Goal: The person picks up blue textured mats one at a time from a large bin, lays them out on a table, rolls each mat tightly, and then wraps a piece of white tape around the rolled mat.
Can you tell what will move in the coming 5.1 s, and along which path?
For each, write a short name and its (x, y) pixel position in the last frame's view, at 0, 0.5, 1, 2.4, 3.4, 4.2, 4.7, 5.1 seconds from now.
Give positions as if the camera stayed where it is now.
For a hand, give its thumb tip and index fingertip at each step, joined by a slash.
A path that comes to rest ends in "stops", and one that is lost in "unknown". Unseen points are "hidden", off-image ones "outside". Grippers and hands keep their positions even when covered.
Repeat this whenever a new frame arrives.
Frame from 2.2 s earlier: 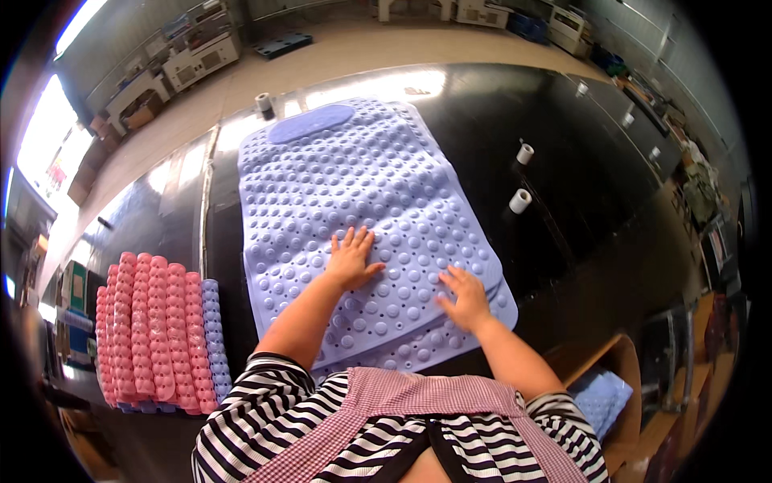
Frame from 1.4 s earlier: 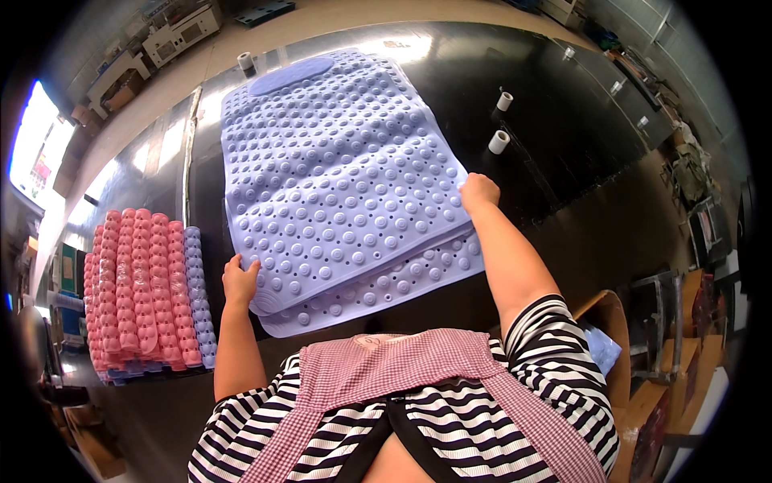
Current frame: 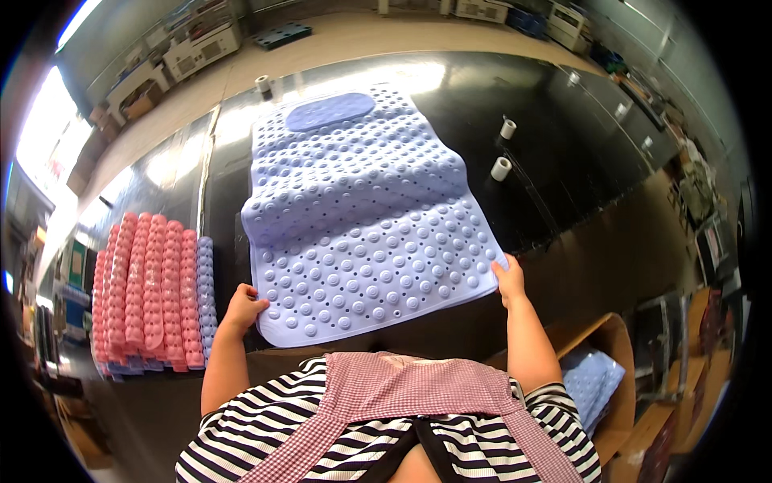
blue textured bath mat: (362, 205) (594, 344) stops
blue textured bath mat: hidden hidden hidden (544, 414) (508, 409) (506, 416) (510, 411) (503, 406)
left hand: (265, 304)/(253, 296) (290, 277)/(278, 253) (313, 230)/(311, 210) (599, 354)/(583, 355) (543, 351)/(532, 350) (534, 343)/(523, 342) (525, 327)/(511, 325) (524, 319)/(512, 316)
right hand: (494, 260)/(497, 252) (493, 313)/(504, 299) (485, 413)/(494, 405) (527, 478)/(515, 474) (488, 462)/(472, 467) (497, 464)/(481, 469) (503, 463)/(497, 475) (498, 450)/(503, 461)

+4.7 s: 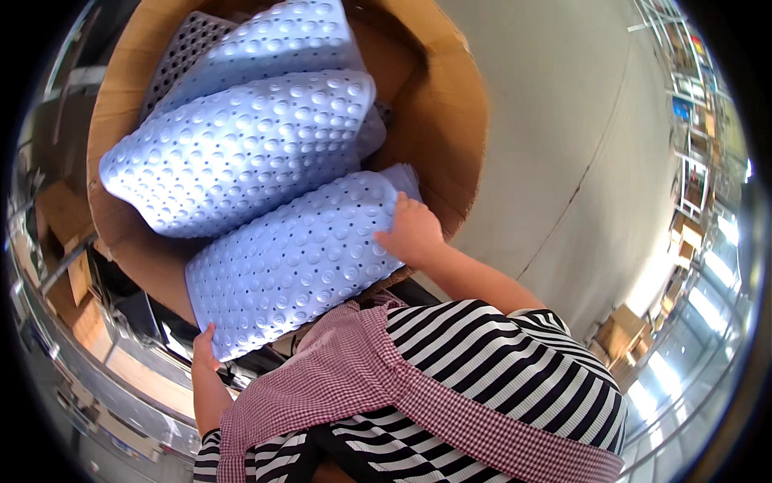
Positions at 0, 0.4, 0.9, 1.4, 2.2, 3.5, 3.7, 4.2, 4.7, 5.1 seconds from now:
blue textured bath mat: (296, 263) (304, 255) (313, 258) (268, 282) (258, 478) outside outside (322, 478) outside outside
left hand: (211, 323)/(222, 322) (206, 318)/(215, 320) (209, 320)/(216, 318) (220, 329)/(217, 320) outside (393, 461)/(387, 462) (405, 478)/(388, 465) (388, 471)/(384, 463) (403, 470)/(402, 471) (423, 464)/(420, 459)
right hand: (378, 235)/(406, 204) (359, 255)/(375, 213) (383, 196)/(393, 199) (385, 194)/(387, 187) (80, 388)/(45, 331) (261, 456)/(256, 445) (234, 465)/(251, 446) (248, 454)/(240, 437) (273, 482)/outside outside

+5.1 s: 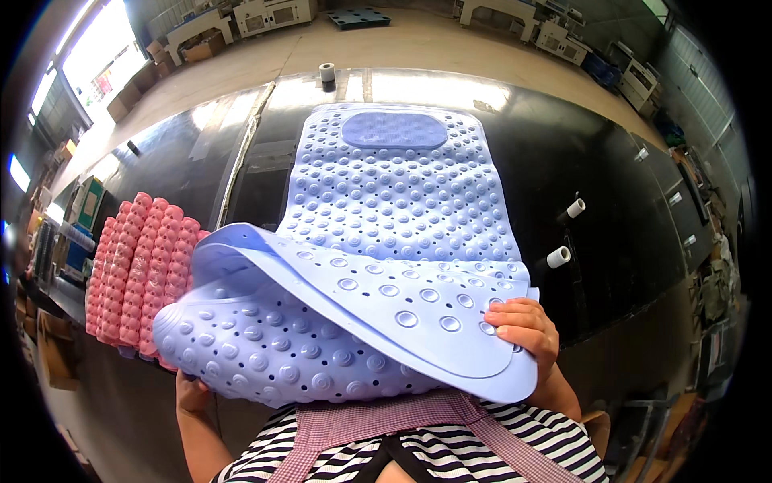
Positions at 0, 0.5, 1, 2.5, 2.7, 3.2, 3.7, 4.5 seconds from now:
blue textured bath mat: (344, 326) (391, 170) (395, 224) (403, 269) stops
left hand: (203, 380)/(199, 348) (165, 107)/(166, 110) (346, 226)/(337, 191) (453, 449)/(473, 442) (460, 479)/(471, 468) (580, 455)/(590, 437) (585, 460)/(580, 450) (555, 455)/(554, 449)
right hand: (485, 343)/(499, 328) (663, 41)/(677, 56) (433, 258)/(439, 214) outside outside outside outside outside

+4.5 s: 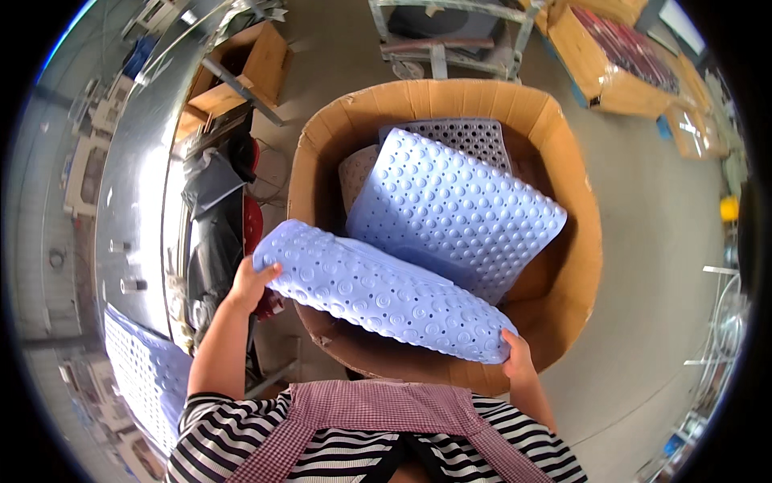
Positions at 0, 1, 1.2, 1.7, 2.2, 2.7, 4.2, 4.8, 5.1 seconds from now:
blue textured bath mat: (145, 374) (145, 374) (145, 374) (145, 374) (159, 430) (104, 444) hidden (164, 387) (153, 416)
blue textured bath mat: (384, 296) (194, 355) stops
left hand: (280, 265)/(281, 258) (334, 407)/(335, 395) (317, 411)/(313, 398) (241, 447)/(248, 437) (236, 470)/(236, 461) unknown
right hand: (505, 332)/(497, 327) (422, 368)/(420, 354) (405, 322)/(403, 304) (247, 371)/(249, 352) (200, 359)/(212, 364) (45, 368)/(50, 370) outside (161, 335)/(174, 337) (168, 322)/(174, 316)

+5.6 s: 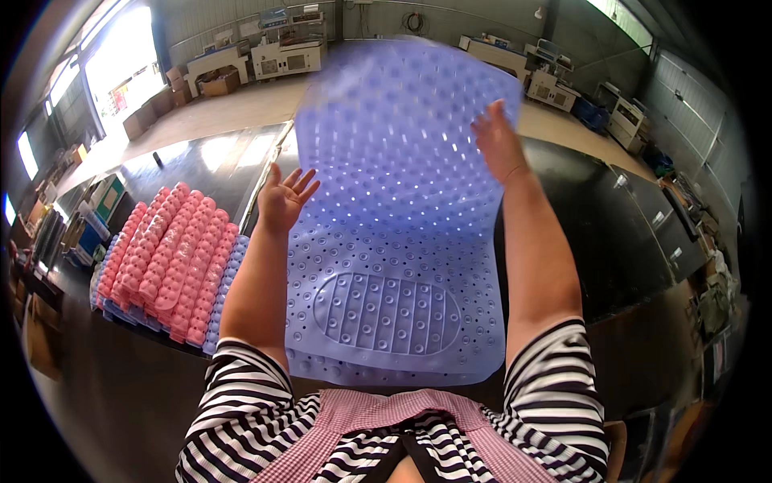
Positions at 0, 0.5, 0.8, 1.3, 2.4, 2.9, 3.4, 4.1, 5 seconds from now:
blue textured bath mat: (398, 211) (382, 246) (385, 246) (382, 261) (361, 266) (377, 252) (379, 267) stops
left hand: (280, 170)/(293, 169) (273, 308)/(264, 301) (272, 280)/(262, 281) (273, 339)/(270, 347) (337, 381)/(324, 369) (359, 344)/(363, 323) (361, 374)/(364, 364) (366, 347)/(342, 341) (343, 344)/(320, 348)
right hand: (482, 113)/(470, 116) (486, 336)/(502, 324) (484, 329)/(502, 315) (490, 351)/(510, 336) (510, 340)/(492, 319) (427, 343)/(425, 315) (424, 372)/(425, 358) (419, 348)/(433, 341) (419, 344)/(446, 333)

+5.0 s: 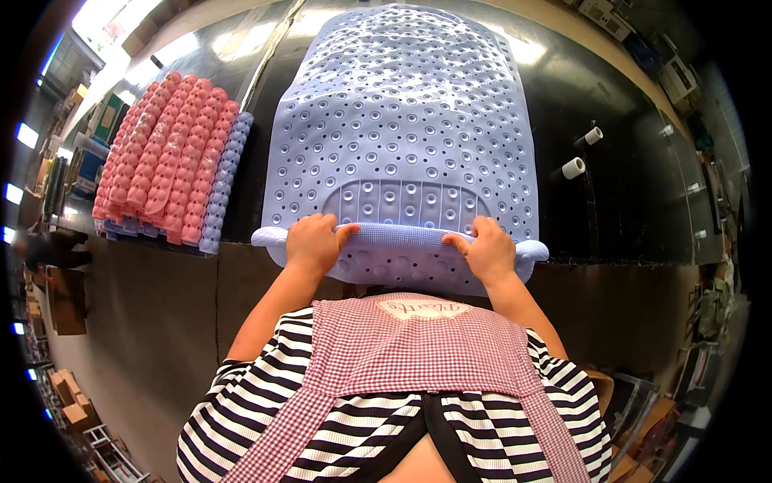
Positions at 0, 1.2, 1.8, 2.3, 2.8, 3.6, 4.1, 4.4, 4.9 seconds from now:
blue textured bath mat: (404, 139) (406, 136) (395, 139) (412, 121) (413, 116) (399, 169) (420, 153) (420, 148) (407, 211)
left hand: (356, 232)/(329, 236) (371, 180)/(362, 175) (388, 232)/(372, 189) (395, 126)/(379, 93) (390, 151)/(382, 115) (410, 199)/(405, 177) (406, 192)/(411, 142) (400, 177)/(409, 144) (360, 243)/(346, 202)
right hand: (443, 242)/(475, 234) (463, 191)/(476, 181) (448, 230)/(474, 191) (438, 151)/(457, 137) (438, 151)/(458, 131) (446, 218)/(462, 192) (431, 183)/(449, 140) (439, 186)/(447, 149) (442, 267)/(449, 225)

